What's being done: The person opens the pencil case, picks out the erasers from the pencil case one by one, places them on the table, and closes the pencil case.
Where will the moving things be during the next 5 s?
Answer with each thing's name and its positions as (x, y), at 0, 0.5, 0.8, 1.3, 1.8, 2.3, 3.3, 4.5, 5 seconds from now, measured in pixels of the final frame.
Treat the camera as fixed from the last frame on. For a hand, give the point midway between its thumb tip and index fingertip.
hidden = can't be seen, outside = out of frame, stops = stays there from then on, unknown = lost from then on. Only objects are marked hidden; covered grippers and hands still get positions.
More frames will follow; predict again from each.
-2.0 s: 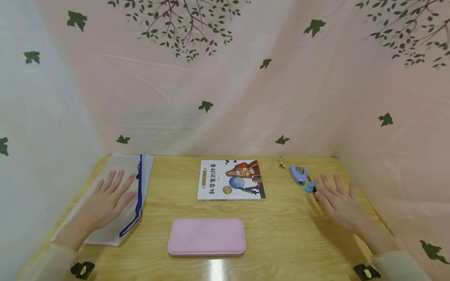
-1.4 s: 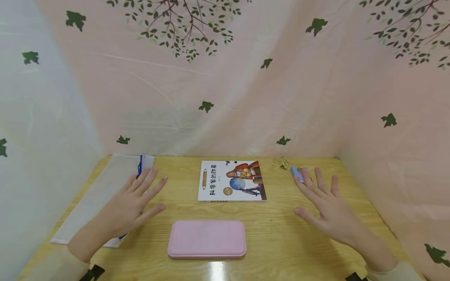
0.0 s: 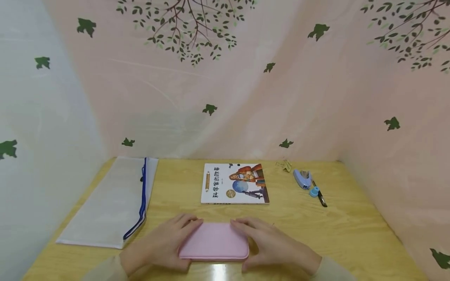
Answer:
pink pencil case: (212, 241) (212, 240) (212, 240) (212, 239) (210, 238) (211, 233) (211, 230) (209, 228) (209, 227)
left hand: (199, 240) (196, 241) (195, 241) (195, 241) (193, 234) (179, 222) (180, 223) (179, 219) (179, 218)
right hand: (235, 243) (230, 242) (230, 241) (231, 240) (234, 230) (243, 201) (241, 214) (233, 228) (238, 228)

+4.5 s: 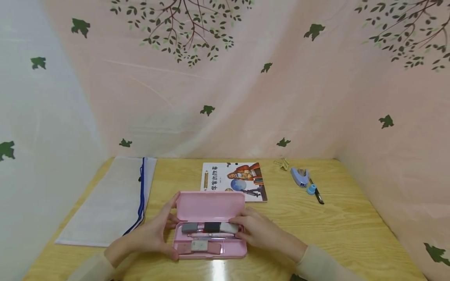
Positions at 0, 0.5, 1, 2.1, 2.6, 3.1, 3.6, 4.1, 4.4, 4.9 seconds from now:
white eraser: (229, 228) (234, 227) (261, 215) stops
right hand: (233, 228) (238, 228) (264, 216) (264, 209) (230, 213) (221, 228) (220, 230) (220, 231) (217, 233) (220, 229)

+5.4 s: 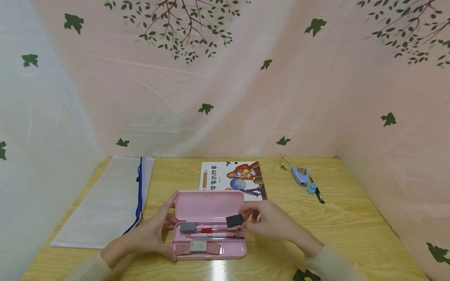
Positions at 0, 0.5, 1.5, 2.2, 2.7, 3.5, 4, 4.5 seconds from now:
black eraser: (235, 221) (274, 207) (286, 217) stops
right hand: (242, 221) (281, 208) (292, 217) (278, 206) (237, 212) (200, 225) (196, 233) (193, 236)

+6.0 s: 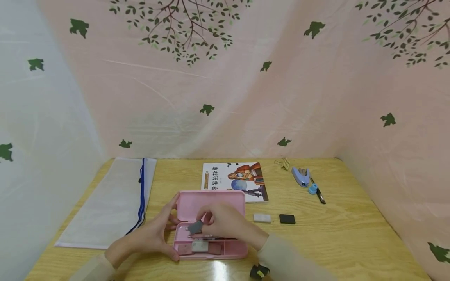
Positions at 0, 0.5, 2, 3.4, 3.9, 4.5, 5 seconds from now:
dark gray eraser: (195, 227) (258, 209) (308, 217) stops
right hand: (201, 227) (265, 208) (315, 209) (219, 242) (207, 247) (205, 251) (203, 256)

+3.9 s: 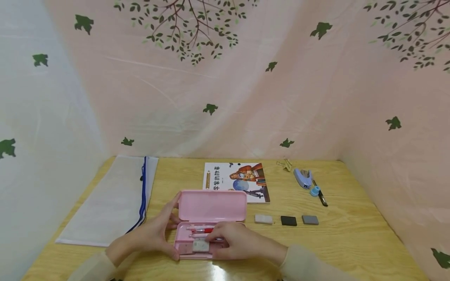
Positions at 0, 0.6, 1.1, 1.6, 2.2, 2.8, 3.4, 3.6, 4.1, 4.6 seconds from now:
off-white smudged eraser: (201, 246) (199, 249) (199, 251) (200, 250) (236, 232) (274, 234) (266, 236) stops
right hand: (209, 248) (206, 251) (205, 257) (204, 250) (241, 228) (280, 230) (270, 230) (271, 228) (259, 221) (225, 238)

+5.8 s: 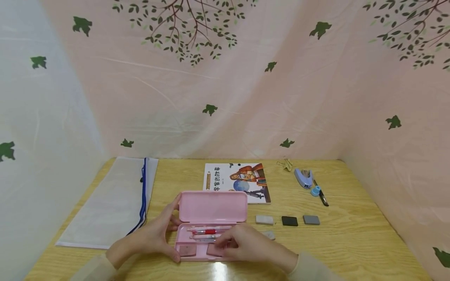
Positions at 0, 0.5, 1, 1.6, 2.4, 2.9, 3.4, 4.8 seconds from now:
pink eraser: (215, 250) (215, 251) (214, 253) (235, 237) (296, 240) (294, 240) hidden (295, 241)
right hand: (217, 250) (215, 251) (216, 255) (237, 235) (297, 235) (294, 232) (275, 223) (192, 257)

